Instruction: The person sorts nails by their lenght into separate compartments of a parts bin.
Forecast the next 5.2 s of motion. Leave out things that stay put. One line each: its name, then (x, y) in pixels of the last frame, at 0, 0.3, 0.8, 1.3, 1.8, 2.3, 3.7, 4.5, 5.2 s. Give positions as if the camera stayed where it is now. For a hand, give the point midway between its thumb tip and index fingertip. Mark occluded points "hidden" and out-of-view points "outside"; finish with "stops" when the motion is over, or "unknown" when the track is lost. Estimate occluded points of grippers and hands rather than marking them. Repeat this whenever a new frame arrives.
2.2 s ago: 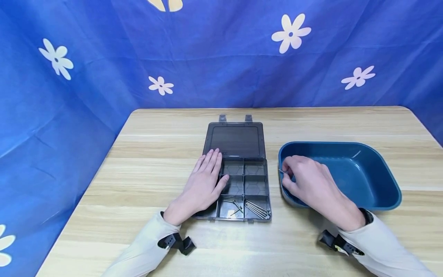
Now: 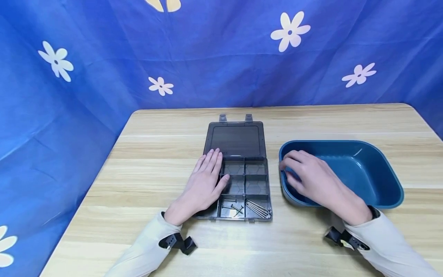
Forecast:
short metal nail: hidden (286, 173) (286, 173) hidden hidden hidden (305, 177) (297, 164) (260, 182)
right hand: (272, 171) (281, 172) (280, 174) (275, 173) (275, 176) (287, 178) (296, 179) (290, 169) (254, 185)

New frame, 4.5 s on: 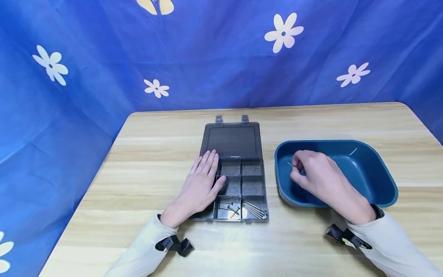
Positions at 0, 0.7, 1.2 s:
short metal nail: (291, 165) (255, 183) (230, 197)
right hand: (285, 170) (249, 186) (225, 199)

